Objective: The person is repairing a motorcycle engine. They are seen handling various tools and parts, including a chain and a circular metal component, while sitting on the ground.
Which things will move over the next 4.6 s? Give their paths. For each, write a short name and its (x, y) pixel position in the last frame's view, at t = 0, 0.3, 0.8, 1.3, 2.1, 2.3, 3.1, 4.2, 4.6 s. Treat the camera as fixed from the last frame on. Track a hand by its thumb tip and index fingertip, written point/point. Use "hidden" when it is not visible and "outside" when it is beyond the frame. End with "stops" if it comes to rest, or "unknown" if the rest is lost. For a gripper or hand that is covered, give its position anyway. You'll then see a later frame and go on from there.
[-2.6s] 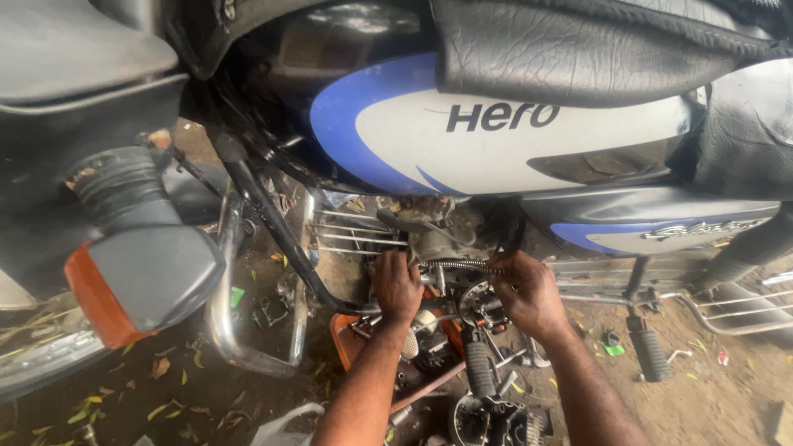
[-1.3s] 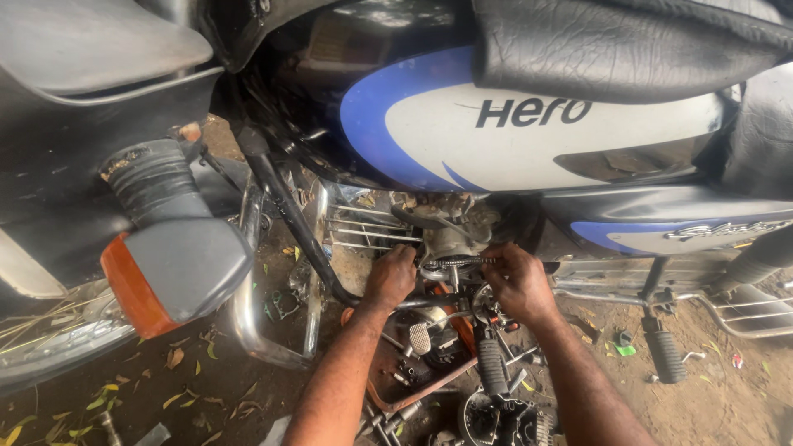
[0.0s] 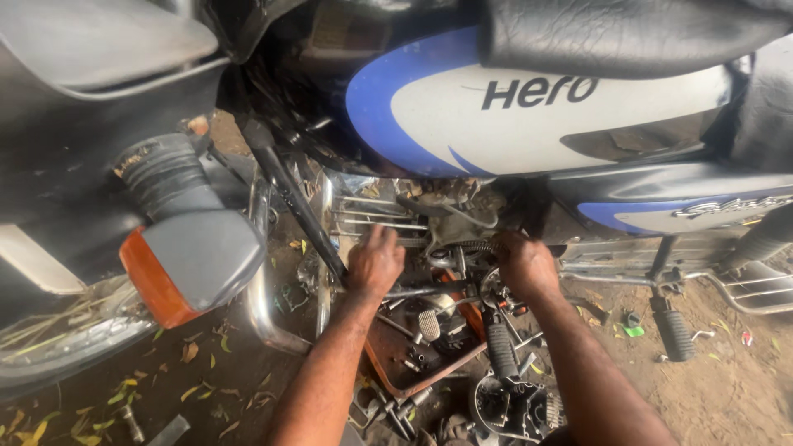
metal timing chain: (463, 247) (411, 232) (411, 236) (407, 245) (403, 241) (403, 239) (403, 241) (493, 255) (554, 300)
left hand: (397, 248)/(388, 233) (373, 226)/(367, 219) (375, 240)/(367, 230) (372, 238)/(364, 227) (368, 232)/(368, 220) (372, 232)/(371, 221) (371, 234)/(364, 236) (457, 257)/(459, 236) (553, 305)/(564, 290)
right hand: (498, 245)/(493, 238) (486, 256)/(481, 251) (455, 272)/(462, 247) (460, 271)/(462, 250) (457, 252)/(458, 245) (458, 253)/(456, 243) (456, 247)/(458, 245) (548, 242)/(545, 248) (553, 299)/(560, 282)

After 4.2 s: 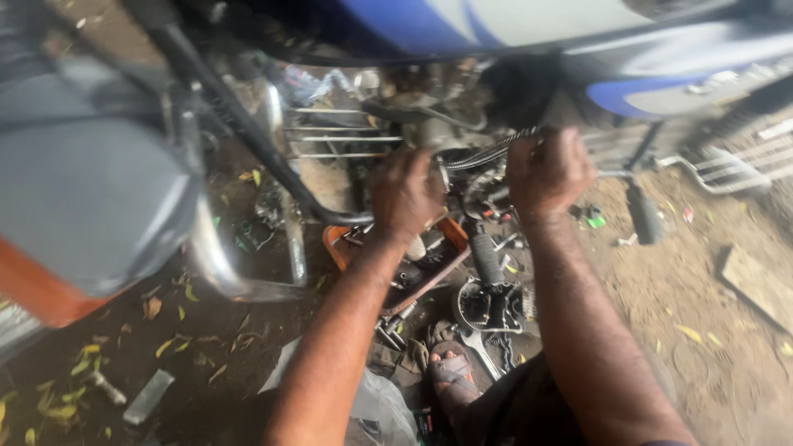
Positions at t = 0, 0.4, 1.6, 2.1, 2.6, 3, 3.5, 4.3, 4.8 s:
metal timing chain: (477, 156) (545, 198) hidden (449, 302) (598, 374) (641, 317) (632, 343) (567, 302) (566, 305)
metal timing chain: hidden hidden (515, 319) (614, 324) (683, 314) (702, 347) (613, 332) (571, 308) (570, 310)
green-handled screwdriver with yellow shaft: hidden hidden (546, 385) (546, 385) (546, 385) (546, 385) (546, 385) (508, 376) (579, 337)
left hand: (436, 163)/(437, 137) (545, 204)/(555, 186) unknown
right hand: (539, 133)/(536, 141) (544, 197)/(553, 177) (507, 339)/(508, 338) (639, 310)/(641, 304) (735, 297)/(735, 275) (735, 336)/(745, 309) (637, 330)/(644, 310) (509, 390)/(517, 376) (580, 355)/(586, 335)

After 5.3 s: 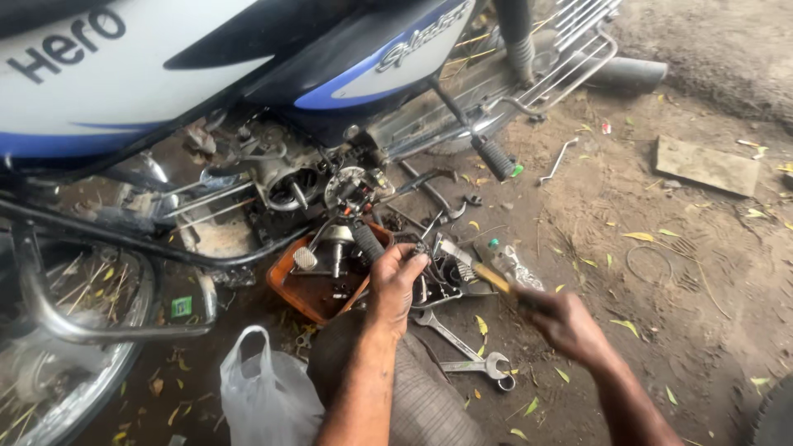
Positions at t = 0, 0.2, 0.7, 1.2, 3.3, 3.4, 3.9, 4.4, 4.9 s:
metal timing chain: (421, 258) (433, 265) (470, 292) (494, 282) outside outside outside outside (523, 267)
metal timing chain: (426, 261) (438, 270) (477, 296) (510, 292) outside hidden hidden hidden hidden
green-handled screwdriver with yellow shaft: (498, 281) (489, 298) (472, 274) (522, 258) hidden hidden hidden hidden hidden
left hand: (424, 258)/(425, 253) (435, 263)/(435, 257) (471, 285)/(473, 277) (496, 284)/(496, 256) (479, 260)/(479, 218) (478, 274)/(475, 230) (464, 277)/(466, 239) (470, 286)/(464, 239) unknown
right hand: (527, 308)/(515, 286) (515, 327)/(503, 301) (505, 304)/(497, 283) (562, 268)/(545, 247) unknown

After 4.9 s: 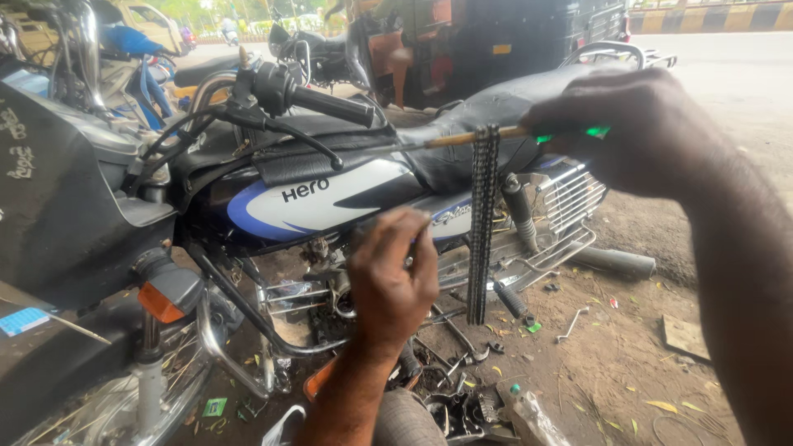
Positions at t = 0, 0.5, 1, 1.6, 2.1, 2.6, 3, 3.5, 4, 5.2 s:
metal timing chain: (477, 223) (476, 243) (474, 239) (419, 267) (353, 293) (347, 282) (371, 296) (378, 287) (380, 286) (374, 291)
metal timing chain: (488, 223) (490, 246) (485, 243) (520, 300) outside hidden hidden hidden hidden hidden
green-handled screwdriver with yellow shaft: (502, 133) (511, 172) (495, 165) (533, 274) outside hidden hidden hidden hidden hidden
left hand: (428, 226)/(430, 213) (467, 179)/(467, 163) (478, 203)/(463, 195) (394, 201)/(395, 203) (351, 255)/(347, 254) (313, 279)/(312, 276) (351, 311)/(348, 307) (367, 309)/(360, 305) (360, 303)/(354, 297) (361, 311)/(355, 307)
right hand: (540, 140)/(529, 120) (535, 172)/(533, 161) (520, 162)/(514, 155) (563, 292)/(555, 283) (507, 415)/(504, 402) (398, 285)/(398, 291) (389, 272)/(387, 275) (397, 278)/(394, 274) (391, 277)/(391, 274) (379, 281)/(380, 276)

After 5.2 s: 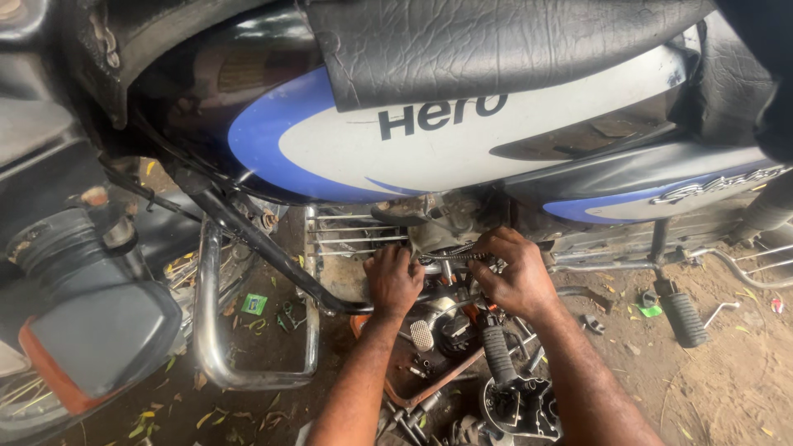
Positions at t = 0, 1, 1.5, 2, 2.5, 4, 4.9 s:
metal timing chain: (449, 256) (440, 254) (443, 249) (440, 249) (401, 253) (382, 247) (375, 245)
left hand: (416, 263)/(409, 256) (414, 262)/(402, 259) (398, 268)/(398, 251) (392, 266)/(390, 253) (364, 264)/(357, 254) (344, 243)/(336, 239) (341, 245)/(337, 231)
right hand: (472, 264)/(475, 254) (455, 263)/(457, 254) (461, 258)/(461, 251) (464, 257)/(465, 245) (467, 250)/(461, 240) (445, 267)/(456, 249) (440, 257)/(441, 259)

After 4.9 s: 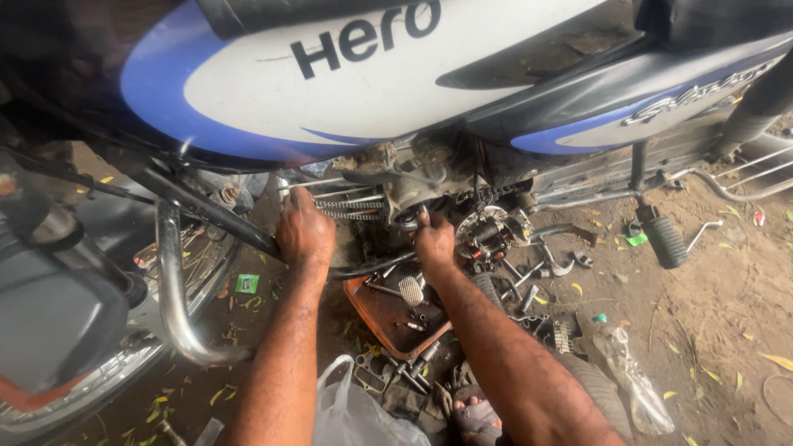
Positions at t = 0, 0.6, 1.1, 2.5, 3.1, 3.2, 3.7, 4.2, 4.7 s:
metal timing chain: (351, 209) (354, 215) (353, 221) (349, 214) (355, 221) (356, 225) (364, 241) stops
left hand: (314, 213)/(307, 200) (316, 218)/(308, 204) (325, 227)/(312, 206) (295, 221)/(286, 213) (296, 222)/(292, 208) (303, 220)/(294, 209) (353, 366)/(334, 331) (360, 349)/(333, 324) (359, 340)/(333, 318)
right hand: (419, 213)/(422, 215) (431, 209)/(416, 216) (434, 209)/(419, 222) (434, 213)/(420, 230) (437, 244)/(427, 263) (431, 266)/(427, 276) (438, 372)/(445, 368) (508, 337)/(516, 340) (518, 330)/(521, 329)

